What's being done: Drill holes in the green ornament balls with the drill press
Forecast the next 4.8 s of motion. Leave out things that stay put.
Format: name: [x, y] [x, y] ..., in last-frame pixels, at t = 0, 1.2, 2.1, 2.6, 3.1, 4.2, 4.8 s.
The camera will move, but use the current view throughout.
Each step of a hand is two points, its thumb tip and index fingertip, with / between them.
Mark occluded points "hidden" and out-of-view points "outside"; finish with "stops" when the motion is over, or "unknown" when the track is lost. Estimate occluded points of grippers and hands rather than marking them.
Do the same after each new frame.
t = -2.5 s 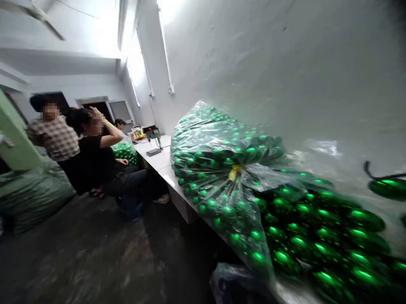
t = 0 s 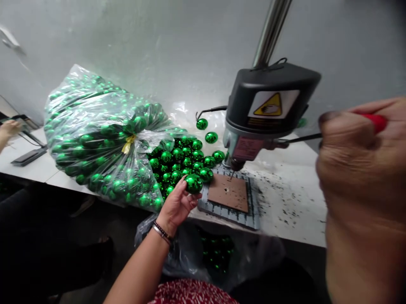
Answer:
drill press lever with red knob: hidden [370, 122] [370, 147] [356, 167] [337, 184] [378, 119] [374, 126]
shiny green ornament ball: [193, 183] [224, 184] [229, 186] [230, 186] [229, 187] [231, 217] hidden
left hand: [187, 180]/[189, 177] [230, 190]/[221, 175] [234, 195]/[226, 175] [234, 196]/[227, 176] [234, 195]/[227, 176] [225, 207]/[222, 189] [207, 171]/[199, 166]

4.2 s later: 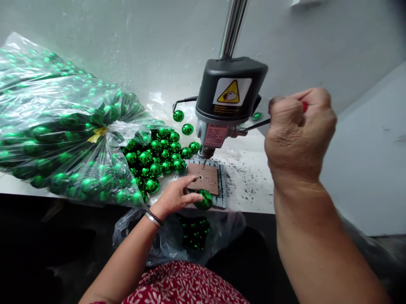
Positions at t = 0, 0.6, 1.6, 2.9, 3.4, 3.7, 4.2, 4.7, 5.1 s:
drill press lever with red knob: [302, 107] [299, 112] [298, 116] [295, 129] [287, 146] [280, 155] [264, 170] [300, 111] [301, 112]
shiny green ornament ball: [180, 165] [183, 165] [190, 173] [203, 173] [203, 173] [203, 174] [203, 173] [202, 180] hidden
left hand: [198, 192]/[196, 176] [183, 161]/[176, 157] [195, 174]/[190, 166] [208, 180]/[200, 164] [208, 180]/[202, 164] [209, 180]/[202, 165] [208, 180]/[204, 166] [206, 190]/[202, 174] [181, 185]/[178, 172]
right hand: [281, 100]/[279, 112] [279, 100]/[280, 114] [276, 104]/[276, 115] [270, 119]/[277, 126] [267, 136]/[273, 142] [265, 145]/[265, 149] [253, 161]/[254, 161] [277, 101]/[278, 113] [277, 104]/[275, 112]

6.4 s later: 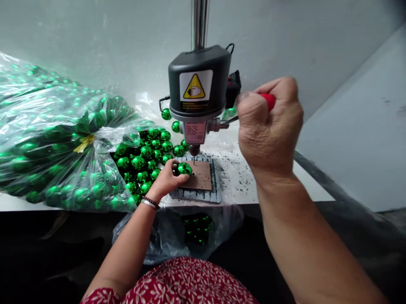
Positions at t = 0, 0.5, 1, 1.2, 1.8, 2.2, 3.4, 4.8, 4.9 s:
drill press lever with red knob: [267, 102] [266, 102] [267, 103] [268, 105] [263, 131] [257, 140] [267, 99] [267, 105] [267, 99]
shiny green ornament ball: [184, 171] [188, 169] [194, 171] [196, 170] [195, 170] [196, 171] [192, 201] hidden hidden
shiny green ornament ball: hidden hidden hidden hidden hidden hidden hidden [146, 159] [95, 137]
left hand: [188, 176]/[181, 163] [191, 176]/[188, 161] [198, 179]/[195, 161] [199, 179]/[195, 160] [199, 180]/[196, 162] [199, 180]/[196, 162] [194, 213]/[193, 187] [148, 159]/[139, 148] [105, 137]/[97, 130]
right hand: [243, 93]/[250, 102] [243, 92]/[251, 102] [243, 94]/[251, 103] [248, 95]/[251, 106] [244, 123]/[248, 129] [242, 131]/[245, 136] [243, 92]/[246, 102] [242, 97]/[249, 104] [240, 94]/[247, 102]

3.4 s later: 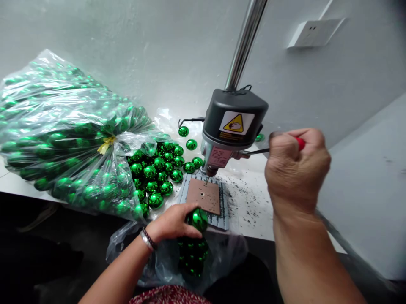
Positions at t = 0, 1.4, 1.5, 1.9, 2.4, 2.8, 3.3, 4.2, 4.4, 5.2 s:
drill press lever with red knob: [299, 144] [299, 149] [299, 144] [295, 134] [295, 130] [298, 134] [301, 133] [302, 136] [303, 137] [295, 169]
shiny green ornament ball: hidden [163, 169] [127, 140] [139, 147] [183, 192] [186, 185] [196, 184] [206, 189] stops
left hand: [202, 234]/[202, 206] [165, 169]/[158, 157] [136, 142]/[129, 134] [127, 135]/[136, 140] [185, 189]/[181, 181] [192, 183]/[184, 176] [204, 191]/[198, 177] [210, 197]/[206, 179] stops
right hand: [278, 132]/[276, 141] [276, 137]/[278, 143] [276, 134]/[277, 140] [275, 125]/[274, 134] [276, 126]/[276, 134] [285, 124]/[280, 134] [284, 123]/[289, 135] [282, 124]/[284, 135] [281, 125]/[282, 136] [276, 159]/[276, 162]

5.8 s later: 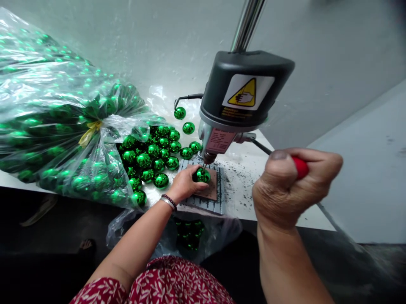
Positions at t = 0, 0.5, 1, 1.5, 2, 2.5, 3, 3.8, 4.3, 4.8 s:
drill press lever with red knob: [299, 167] [280, 182] [331, 112] [332, 114] [332, 115] [332, 114] [331, 115] [333, 117] [312, 154] [303, 161]
shiny green ornament ball: [202, 177] [202, 177] [198, 202] hidden hidden hidden hidden hidden hidden hidden
shiny green ornament ball: [161, 181] [161, 181] [161, 181] [168, 178] [175, 173] [193, 175] [195, 173] [202, 176] stops
left hand: [207, 186]/[203, 166] [207, 186]/[202, 166] [201, 212]/[200, 188] [168, 186]/[166, 169] [171, 166]/[177, 168] [197, 177]/[195, 166] [199, 179]/[196, 165] [205, 184]/[201, 165] stops
right hand: [278, 157]/[280, 160] [268, 168]/[268, 170] [305, 100]/[297, 112] [308, 101]/[294, 111] [306, 101]/[299, 115] [302, 96]/[308, 115] [298, 99]/[314, 115] [303, 100]/[312, 117] [283, 140]/[289, 146] [282, 147]/[281, 154]

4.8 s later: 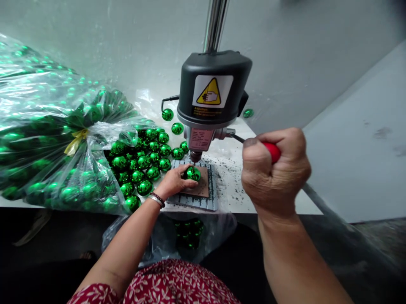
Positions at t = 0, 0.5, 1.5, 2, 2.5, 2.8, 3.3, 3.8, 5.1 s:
drill press lever with red knob: [271, 152] [277, 141] [256, 170] [282, 110] [286, 98] [289, 97] [290, 98] [290, 99] [286, 121]
shiny green ornament ball: [193, 176] [193, 174] [193, 174] [189, 174] [186, 208] hidden hidden hidden hidden
shiny green ornament ball: [153, 173] [153, 173] [153, 173] [153, 173] [153, 173] [153, 173] [165, 180] [176, 175] [193, 175]
left hand: [197, 184]/[194, 165] [198, 184]/[193, 165] [197, 184]/[193, 165] [196, 183]/[192, 169] [191, 222]/[190, 194] [158, 190]/[158, 178] [167, 187]/[162, 170] [179, 174]/[172, 166] [197, 183]/[193, 164]
right hand: [252, 140]/[253, 147] [256, 131]/[258, 140] [240, 160]/[243, 161] [259, 109]/[257, 120] [263, 94]/[260, 105] [263, 93]/[259, 103] [263, 92]/[262, 103] [263, 90]/[264, 104] [262, 111]/[264, 121]

